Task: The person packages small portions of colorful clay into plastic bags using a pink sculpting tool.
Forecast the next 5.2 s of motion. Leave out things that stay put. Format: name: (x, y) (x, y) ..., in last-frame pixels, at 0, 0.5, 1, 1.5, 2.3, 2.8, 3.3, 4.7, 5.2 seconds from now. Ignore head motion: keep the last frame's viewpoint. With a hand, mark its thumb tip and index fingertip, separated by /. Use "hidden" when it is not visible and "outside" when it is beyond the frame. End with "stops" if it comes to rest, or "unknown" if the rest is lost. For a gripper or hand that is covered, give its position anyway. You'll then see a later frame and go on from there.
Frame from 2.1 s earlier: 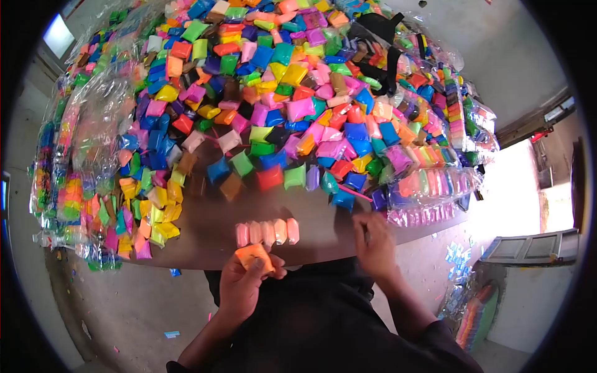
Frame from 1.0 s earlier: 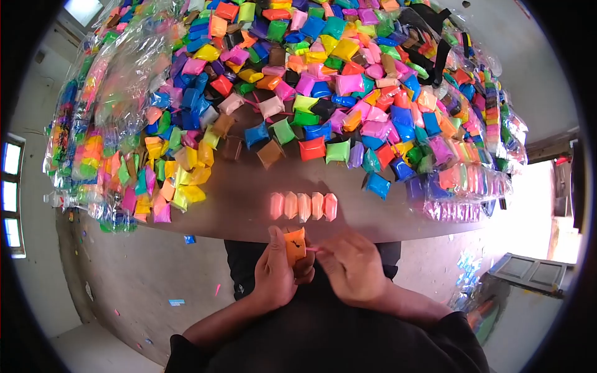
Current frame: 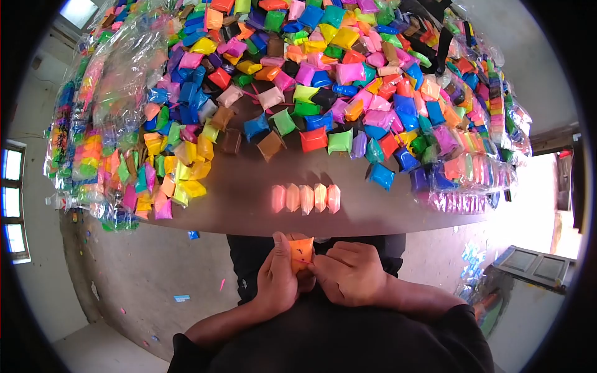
orange clay packet: (300, 254) (300, 257) (300, 257) (298, 254) (291, 253) (293, 262) (293, 264) (288, 255) (292, 256)
pink sculpting tool: (314, 252) (316, 244) (314, 255) (311, 266) (309, 258) (311, 260) (307, 270) hidden (308, 265)
left hand: (275, 234)/(310, 247) (271, 236)/(309, 249) (269, 236)/(308, 247) (267, 231)/(305, 241) (303, 265)/(305, 253) (304, 270)/(307, 258) (301, 261)/(302, 254) (300, 269)/(303, 247) (271, 233)/(299, 247)
right hand: (317, 266)/(324, 269) (323, 250)/(333, 254) (320, 266)/(332, 269) (316, 267)/(319, 266) (318, 258)/(324, 260) (319, 264)/(328, 268) (320, 267)/(330, 271) (318, 259)/(329, 264) (318, 263)/(323, 262)

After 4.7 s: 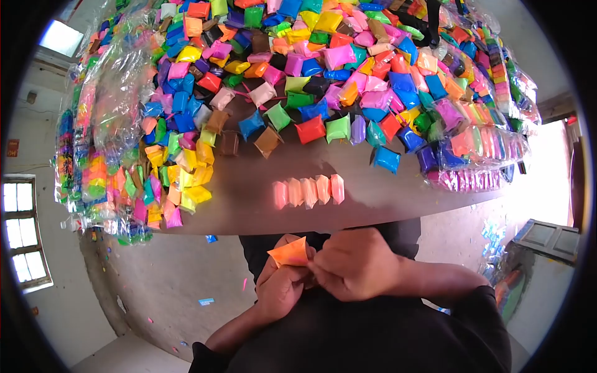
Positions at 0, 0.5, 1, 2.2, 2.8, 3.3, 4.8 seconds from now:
orange clay packet: (290, 253) (295, 254) (296, 256) (296, 262) (295, 261) (295, 259) (276, 259)
pink sculpting tool: hidden (310, 262) (309, 242) (297, 276) (298, 277) (296, 273) (350, 281)
left hand: (303, 266)/(306, 243) (272, 232)/(302, 244) (280, 232)/(300, 252) (281, 236)/(306, 248) (289, 244)/(307, 250) (281, 237)/(298, 243) (265, 261)/(290, 252)
right hand: (319, 255)/(332, 260) (320, 259)/(326, 258) (318, 258)/(323, 256) (313, 282)/(315, 277) (315, 284)/(314, 278) (315, 270)/(316, 273) (329, 293)/(322, 275)

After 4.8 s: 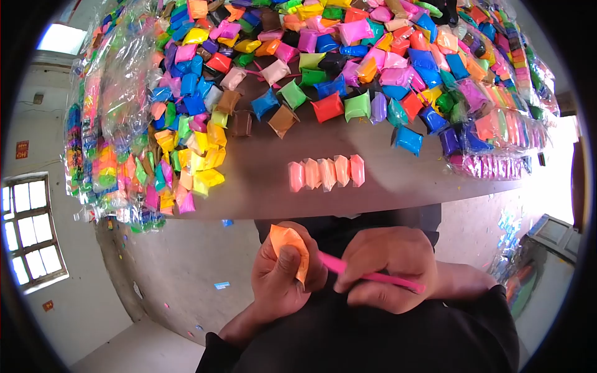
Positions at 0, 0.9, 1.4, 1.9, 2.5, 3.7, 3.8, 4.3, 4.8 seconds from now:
orange clay packet: (290, 248) (294, 260) (292, 263) (290, 263) (291, 271) (297, 264) (301, 253) (318, 216) (295, 225)
pink sculpting tool: (371, 275) (366, 274) (369, 267) (366, 268) (366, 277) (354, 249) (367, 230) (361, 197) (362, 218)
left hand: (278, 250)/(305, 240) (283, 259)/(313, 272) (283, 272)/(303, 277) (275, 268)/(305, 276) (272, 282)/(306, 284) (266, 253)/(313, 279) (266, 233)/(312, 277) (270, 227)/(308, 258) (306, 230)/(310, 208)
right hand: (347, 288)/(340, 268) (332, 279)/(329, 273) (339, 274)/(336, 268) (334, 279)/(332, 272) (340, 289)/(334, 289) (342, 249)/(334, 247) (348, 234)/(339, 227) (332, 214)/(332, 207) (329, 224)/(334, 215)

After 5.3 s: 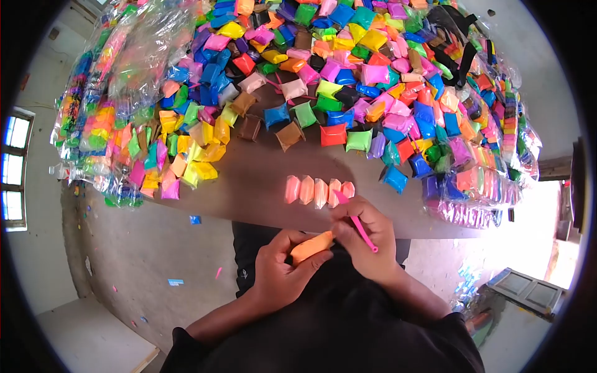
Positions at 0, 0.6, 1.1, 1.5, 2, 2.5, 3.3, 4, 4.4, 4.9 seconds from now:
orange clay packet: (312, 247) (319, 262) (330, 279) (323, 255) (326, 245) (324, 238) (257, 199) (279, 188) stops
pink sculpting tool: (356, 222) (349, 249) (358, 251) (362, 245) (363, 242) (369, 249) (397, 226) (361, 193) (373, 203) (350, 245)
salmon-pink clay packet: (348, 192) (348, 192) (348, 192) (348, 192) (348, 192) (348, 192) (348, 192) (348, 195) (357, 202) (328, 248)
left hand: (324, 254)/(316, 240) (321, 266)/(315, 250) (309, 265)/(317, 252) (291, 243)/(295, 236) (308, 255)/(308, 239) (307, 252)/(308, 246) (241, 200)/(239, 193) (274, 180)/(281, 176) (262, 174)/(265, 164) (338, 274)/(327, 222)
right hand: (326, 232)/(331, 224) (336, 250)/(331, 233) (339, 259)/(335, 253) (342, 245)/(342, 240) (349, 239)/(349, 234) (349, 247)/(357, 238) (378, 223)/(374, 216) (346, 207)/(354, 179) (353, 214)/(364, 191) (329, 260)/(334, 230)

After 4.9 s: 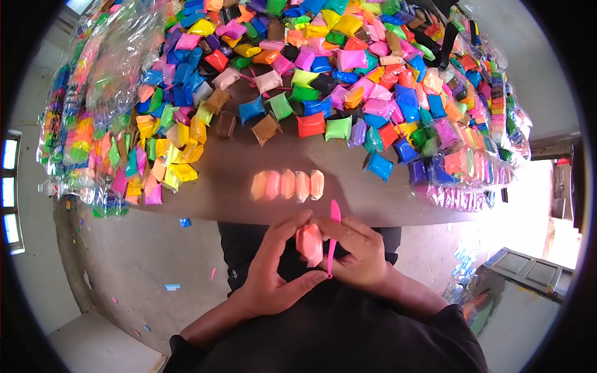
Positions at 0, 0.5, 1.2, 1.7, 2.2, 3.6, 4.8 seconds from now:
pink sculpting tool: (333, 239) (350, 257) (338, 262) (338, 269) (337, 267) (331, 267) (332, 260)
salmon-pink clay packet: (310, 243) (282, 258) (293, 258) (287, 262) (286, 263) (288, 268) (292, 270)
left hand: (323, 270)/(306, 217) (305, 257)/(302, 232) (301, 278)/(306, 239) (307, 271)/(293, 243) (299, 267)/(300, 250) (280, 260)/(300, 256) (283, 258)/(301, 255)
right hand: (313, 256)/(315, 225) (322, 255)/(317, 230) (319, 261)/(318, 252) (316, 268)/(321, 261) (316, 264)/(322, 259) (309, 269)/(312, 263) (311, 266)/(305, 256)

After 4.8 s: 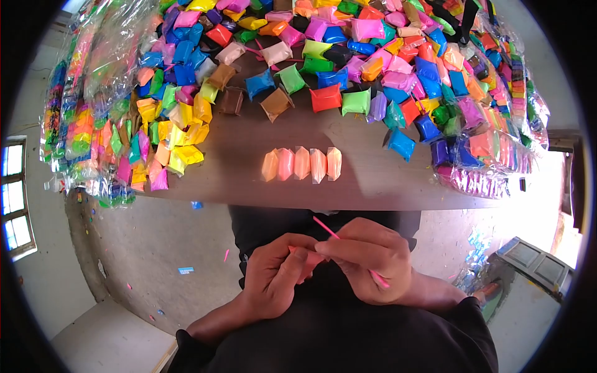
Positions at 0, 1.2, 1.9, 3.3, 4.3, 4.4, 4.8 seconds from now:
pink sculpting tool: (352, 252) (368, 244) (362, 245) (336, 236) (348, 234) (348, 235) (351, 231)
left hand: (297, 248)/(317, 244) (292, 248)/(294, 241) (298, 258)/(300, 249) (304, 254)/(308, 254) (296, 245)/(299, 246) (296, 245)/(300, 245) (295, 244)/(299, 240)
right hand: (328, 258)/(322, 248) (348, 248)/(340, 236) (341, 250)/(333, 239) (334, 232)/(319, 238) (327, 248)/(324, 237) (322, 251)/(323, 238) (328, 250)/(330, 239)

